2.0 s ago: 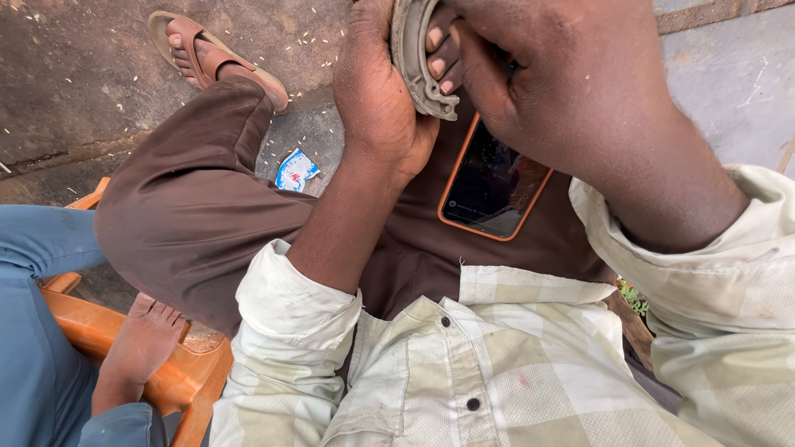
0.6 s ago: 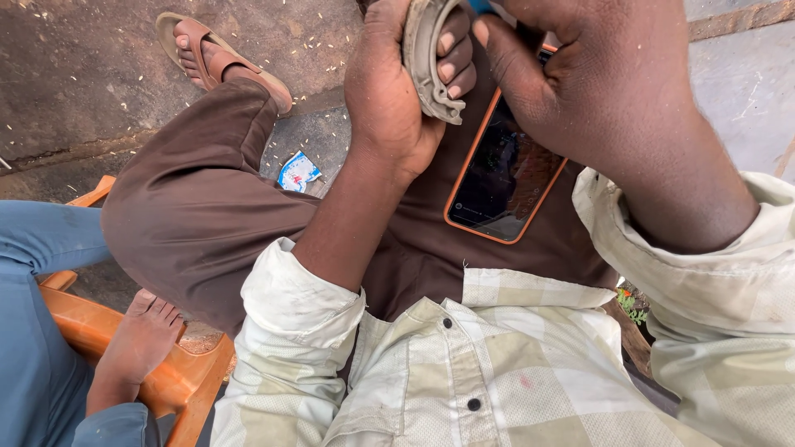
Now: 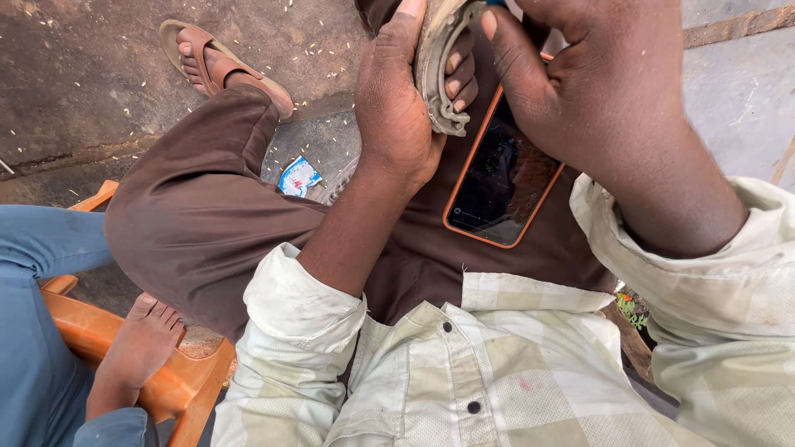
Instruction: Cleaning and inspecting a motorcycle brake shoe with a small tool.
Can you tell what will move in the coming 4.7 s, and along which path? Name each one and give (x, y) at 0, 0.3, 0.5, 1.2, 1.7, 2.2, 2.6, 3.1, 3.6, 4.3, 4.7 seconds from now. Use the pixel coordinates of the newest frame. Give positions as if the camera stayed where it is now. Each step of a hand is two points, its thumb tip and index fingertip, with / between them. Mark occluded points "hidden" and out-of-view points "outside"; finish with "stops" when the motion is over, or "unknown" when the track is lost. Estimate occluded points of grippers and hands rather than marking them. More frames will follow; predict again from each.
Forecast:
thin blue hacksaw blade: (494, 3) (477, 8) (472, 7) (483, 7) (491, 4) (483, 5) (473, 11) (474, 8) (465, 14) (481, 1) outside
left hand: (404, 8)/(455, 32) (400, 7)/(447, 31) (398, 10)/(444, 36) (394, 1)/(439, 24) (393, 0)/(439, 21) (394, 4)/(436, 24) (396, 3)/(440, 31) (395, 3)/(445, 25) (393, 4)/(440, 32) (405, 8)/(453, 44) (407, 6)/(450, 42)
right hand: (499, 18)/(520, 44) (482, 34)/(511, 50) (498, 34)/(516, 53) (495, 28)/(511, 50) (494, 33)/(501, 34) (486, 25)/(499, 28) (482, 35)/(495, 40) (499, 36)/(484, 29) (502, 41)/(491, 24) (502, 38)/(516, 54) (498, 35)/outside

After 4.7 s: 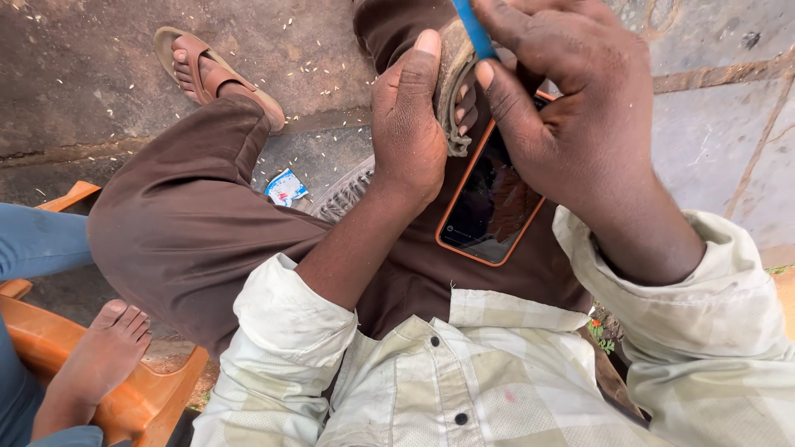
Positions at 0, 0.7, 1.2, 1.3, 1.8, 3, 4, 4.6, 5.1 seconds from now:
curved grey metal brake shoe: (450, 84) (440, 78) (428, 77) (434, 78) (440, 89) (433, 92) stops
thin blue hacksaw blade: (473, 29) (462, 35) (459, 45) (470, 44) (489, 52) hidden (485, 57) hidden hidden
left hand: (422, 42)/(457, 76) (413, 37)/(453, 62) (407, 32)/(451, 60) (410, 33)/(454, 63) (415, 40)/(456, 72) (407, 42)/(448, 68) (403, 42)/(447, 69) (408, 43)/(450, 75) (411, 40)/(454, 77)
right hand: (505, 75)/(488, 22) (491, 73)/(479, 14) (489, 83)/(479, 37) (491, 82)/(479, 35) (517, 77)/(530, 82) (504, 69)/(498, 87) (495, 78)/(502, 94) (504, 82)/(503, 95) (502, 83)/(495, 88)

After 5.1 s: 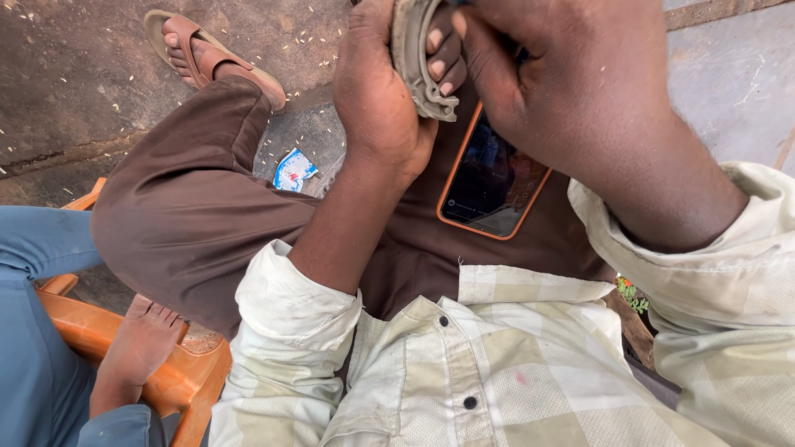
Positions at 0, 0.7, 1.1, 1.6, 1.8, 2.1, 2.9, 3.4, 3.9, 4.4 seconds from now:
curved grey metal brake shoe: (409, 50) (422, 53) (415, 51) (419, 53) (422, 54) (425, 55) (410, 54) (423, 55) (416, 52) (414, 49)
right hand: (484, 30)/(476, 37) (452, 31)/(466, 41) (460, 19)/(480, 35) (478, 10)/(493, 42) (494, 12)/(495, 40) (505, 34)/(503, 26) (471, 22)/(479, 32) (459, 24)/(481, 40) (471, 25)/(481, 45) (458, 24)/(477, 45)

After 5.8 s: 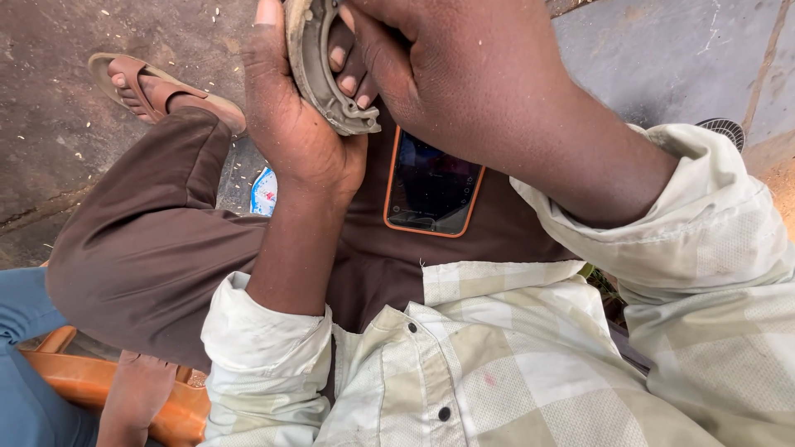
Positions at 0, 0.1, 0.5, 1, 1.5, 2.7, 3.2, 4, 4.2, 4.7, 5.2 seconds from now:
curved grey metal brake shoe: (308, 60) (306, 58) (310, 60) (308, 65) (313, 63) (311, 61) (309, 70) (311, 70) (323, 67) (308, 68) (313, 68)
left hand: (255, 23)/(325, 34) (255, 20)/(323, 38) (262, 18)/(335, 43) (264, 18)/(326, 40) (266, 19)/(331, 42) (265, 20)/(334, 32) (269, 19)/(322, 35) (266, 22)/(326, 37) (275, 20)/(343, 36) (267, 20)/(329, 40) (272, 25)/(327, 44)
right hand: (354, 27)/(351, 28) (359, 28)/(357, 37) (360, 37)/(353, 32) (375, 44)/(361, 36) (369, 39)/(365, 31) (372, 42)/(358, 36) (377, 47)/(370, 46) (380, 44)/(374, 45) (399, 37)/(386, 36) (387, 44)/(371, 39) (381, 49)/(361, 36)

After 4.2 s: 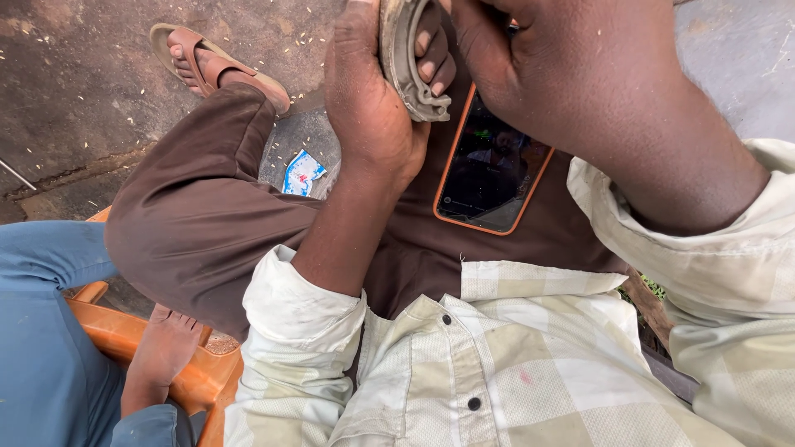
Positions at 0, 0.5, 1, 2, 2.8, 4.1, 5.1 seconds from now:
curved grey metal brake shoe: (397, 51) (383, 50) (387, 51) (394, 53) (378, 51) stops
left hand: outside/(422, 20) outside/(408, 24) (354, 4)/(405, 28) (354, 7)/(409, 20) outside/(408, 21) outside/(406, 21) (344, 1)/(403, 26)
right hand: (484, 24)/(470, 22) (470, 30)/(455, 24) (465, 35)/(447, 20) (471, 24)/(453, 21) (464, 23)/(452, 24) (463, 14)/(474, 27) (469, 11)/(469, 27)

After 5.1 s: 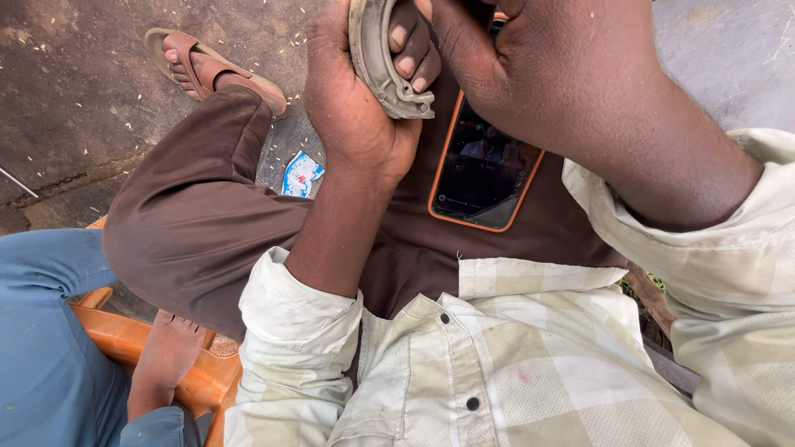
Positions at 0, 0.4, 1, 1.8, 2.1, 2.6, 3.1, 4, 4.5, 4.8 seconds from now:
curved grey metal brake shoe: (370, 51) (368, 50) (380, 52) (377, 51) (382, 51) (371, 51) (383, 53) (385, 52) (390, 46) (382, 44)
left hand: (333, 0)/(392, 24) outside/(393, 24) (339, 6)/(401, 16) (338, 3)/(398, 27) (337, 4)/(396, 31) (330, 7)/(390, 15) (339, 8)/(395, 25) (341, 10)/(398, 34) (349, 12)/(399, 32) outside/(395, 20)
right hand: (457, 8)/(458, 25) (457, 17)/(451, 26) (462, 3)/(466, 18) (452, 4)/(469, 26) (458, 12)/(454, 31) (448, 18)/(442, 23) outside/(451, 22) (453, 7)/(457, 20) (436, 14)/(437, 31) (443, 7)/(455, 14)

